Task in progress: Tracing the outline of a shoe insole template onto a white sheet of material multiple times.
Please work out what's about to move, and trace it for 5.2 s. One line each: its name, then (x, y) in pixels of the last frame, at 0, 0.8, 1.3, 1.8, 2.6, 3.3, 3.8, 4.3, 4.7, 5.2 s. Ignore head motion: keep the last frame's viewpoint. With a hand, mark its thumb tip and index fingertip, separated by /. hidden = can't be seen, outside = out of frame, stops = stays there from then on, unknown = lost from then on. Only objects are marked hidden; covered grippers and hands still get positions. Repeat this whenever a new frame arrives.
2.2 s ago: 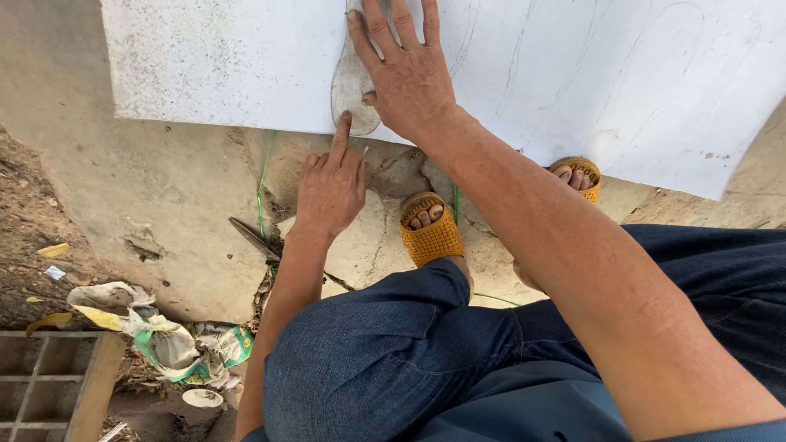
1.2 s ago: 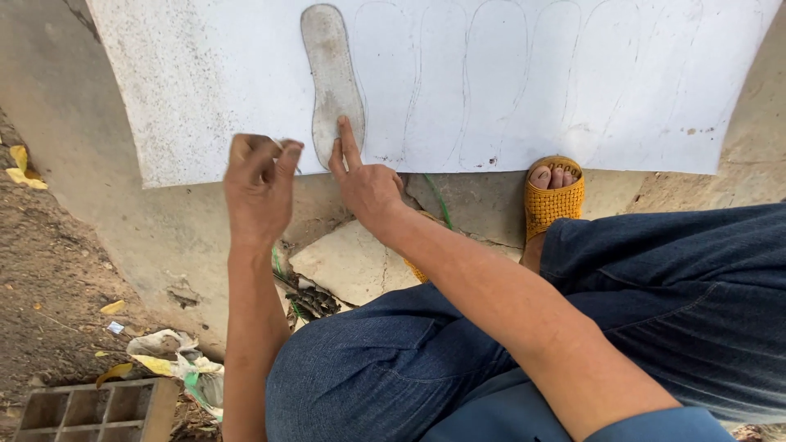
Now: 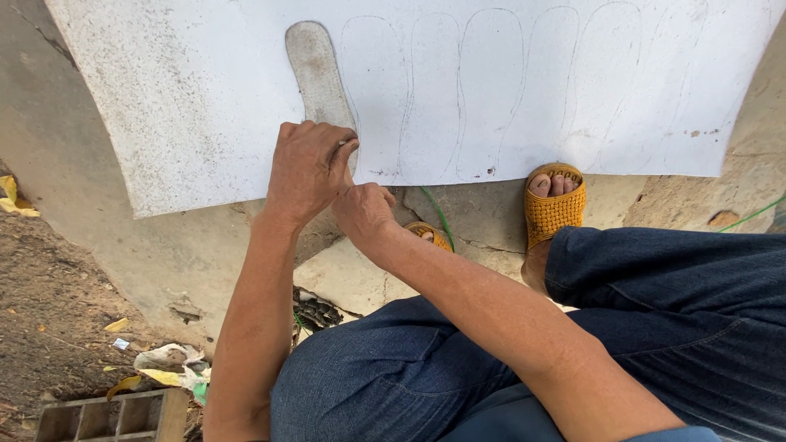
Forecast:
grey shoe insole template: (323, 101) (323, 101) (323, 101) (323, 101) (321, 103) (276, 128) (276, 128) (276, 128) (286, 120) outside
thin pen refill: (345, 142) (329, 95) (313, 48) (334, 69) hidden hidden hidden (175, 248) hidden hidden
left hand: (356, 142)/(356, 140) (341, 92)/(338, 93) (319, 45)/(318, 44) (343, 105)/(342, 91) (346, 110)/(296, 84) (244, 138)/(205, 117) outside (199, 233)/(195, 221) (277, 87)/(241, 32) (102, 27)/outside
right hand: (367, 208)/(363, 204) (364, 196)/(333, 158) (369, 196)/(330, 158) (363, 205)/(330, 167) (394, 172)/(381, 142) (406, 181)/(364, 174) (399, 163)/(368, 144) (391, 171)/(372, 147) (380, 154)/(372, 144) (386, 165)/(378, 146)

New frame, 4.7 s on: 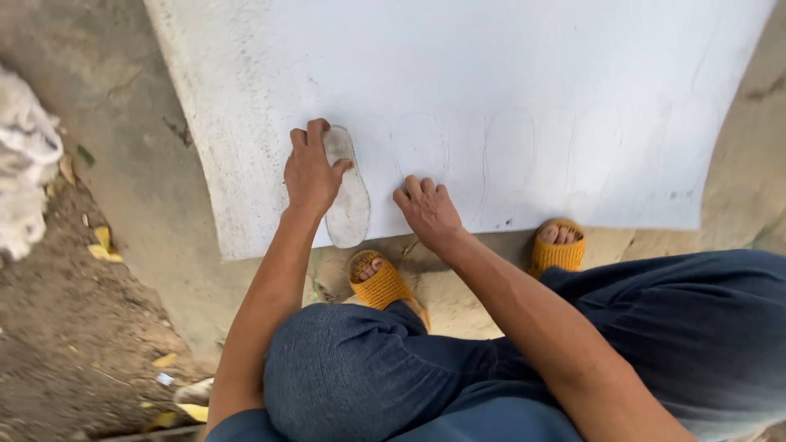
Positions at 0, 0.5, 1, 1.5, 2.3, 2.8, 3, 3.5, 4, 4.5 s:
grey shoe insole template: (346, 187) (288, 112) (334, 178) stops
left hand: (348, 166)/(326, 129) (288, 156)/(283, 143) (346, 254)/(334, 233) (344, 245)/(319, 214) (333, 237)/(319, 212) (333, 238)/(315, 204) stops
right hand: (416, 211)/(410, 203) (422, 220)/(416, 205) (426, 223)/(429, 195) (364, 190)/(355, 158) (354, 177)/(339, 137) (352, 212)/(336, 157) (352, 213)/(338, 157) (353, 215)/(343, 167) (362, 219)/(342, 194) (353, 225)/(343, 194)

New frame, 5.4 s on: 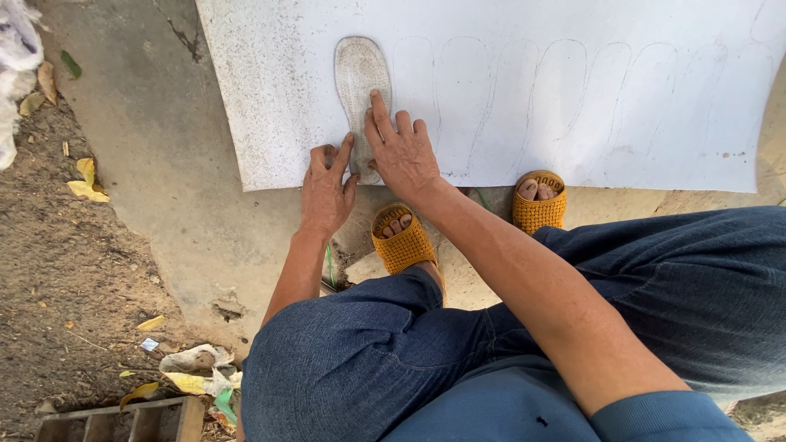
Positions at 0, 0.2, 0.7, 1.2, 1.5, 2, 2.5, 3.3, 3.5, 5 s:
thin pen refill: hidden hidden (354, 203) (362, 219) (337, 210) (382, 88) (393, 97) (393, 56) (392, 50) (375, 29)
left hand: (355, 177)/(351, 136) (353, 174)/(346, 137) (321, 132)/(317, 134) (355, 225)/(352, 218) (333, 228)/(330, 220) (387, 97)/(389, 88) (398, 104)/(397, 103) (394, 65)/(397, 59) (389, 57)/(394, 52) (368, 45)/(371, 33)
right hand: (377, 163)/(370, 114) (381, 156)/(368, 113) (383, 153)/(370, 110) (384, 149)/(369, 109) (381, 154)/(371, 111) (380, 158)/(368, 116) (378, 165)/(375, 148) (381, 148)/(372, 124) (380, 139)/(371, 116) (384, 116)/(362, 68)

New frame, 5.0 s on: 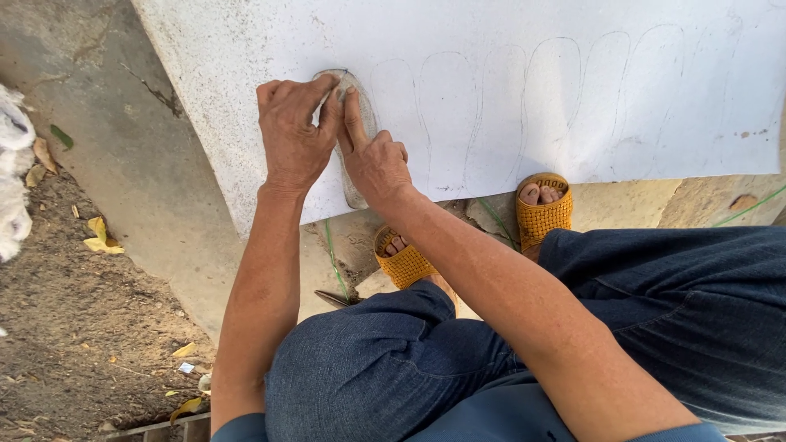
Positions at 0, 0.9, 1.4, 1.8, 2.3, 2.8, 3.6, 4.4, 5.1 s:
thin pen refill: (338, 81) (306, 94) (308, 91) (304, 108) (320, 148) (340, 182) (349, 221) hidden hidden
left hand: (336, 91)/(337, 78) (307, 99)/(307, 90) (306, 99)/(305, 89) (303, 124)/(306, 119) (328, 167)/(327, 156) (341, 205)/(345, 192) (351, 237)/(356, 228) (363, 243)/(362, 224) (362, 251)/(362, 259)
right hand: (369, 143)/(339, 101) (374, 138)/(341, 108) (368, 141)/(341, 112) (368, 148)/(338, 111) (362, 190)/(333, 109) (361, 187)/(335, 107) (365, 176)/(336, 107) (370, 169)/(343, 154) (375, 190)/(352, 199)

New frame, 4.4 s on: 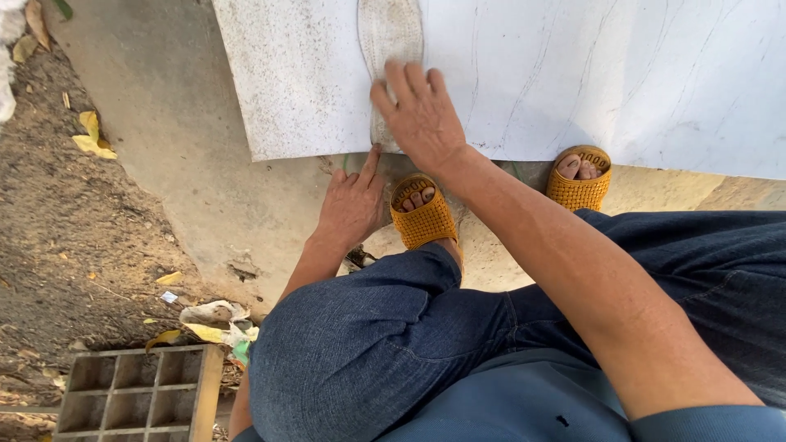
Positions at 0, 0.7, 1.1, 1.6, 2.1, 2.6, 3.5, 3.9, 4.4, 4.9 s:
thin pen refill: hidden hidden (367, 151) (376, 155) (388, 160) (401, 154) (368, 179) (406, 132) (408, 133) (416, 115)
left hand: (385, 189)/(386, 169) (384, 196)/(381, 205) (365, 172)/(370, 160) (375, 175)/(380, 161) (389, 180)/(393, 169) (401, 168)/(407, 161) (372, 179)/(379, 171) (417, 136)/(418, 130) (418, 133)/(421, 132) (422, 115)/(425, 113)
right hand: (408, 106)/(383, 81) (407, 132)/(380, 138) (401, 133)/(383, 139) (402, 132)/(382, 139) (399, 134)/(383, 135) (396, 121)/(382, 117) (402, 140)/(402, 145) (410, 189)/(398, 154) (408, 189)/(414, 190) (409, 185)/(403, 165)

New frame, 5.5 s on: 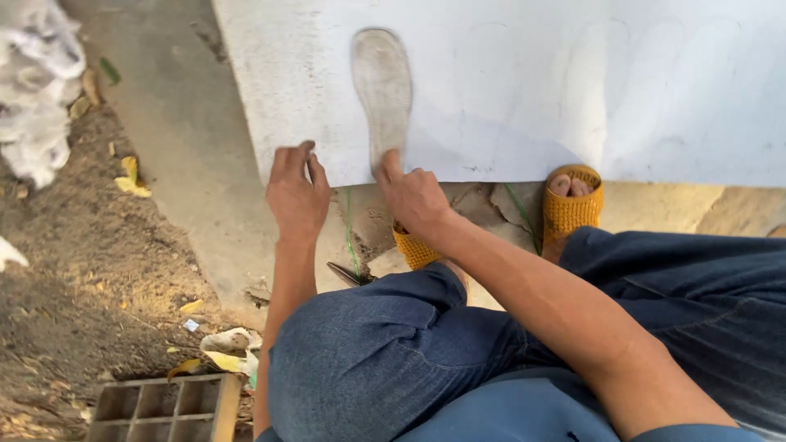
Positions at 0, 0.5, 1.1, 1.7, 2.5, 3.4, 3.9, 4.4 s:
grey shoe insole template: (384, 101) (382, 97) (311, 74) (305, 113) (324, 112) (328, 111) stops
thin pen refill: (309, 157) (313, 190) stops
left hand: (309, 157)/(313, 146) (318, 180)/(292, 162) (323, 187)/(296, 160) (322, 180)/(296, 161) (319, 180)/(293, 160) (321, 181)/(295, 160) stops
right hand: (398, 188)/(386, 167) (381, 171)/(370, 162) (336, 90)/(327, 88) (316, 78)/(322, 72) (344, 162)/(342, 167) (352, 168)/(339, 154) (354, 172)/(335, 138) (354, 168)/(333, 134)

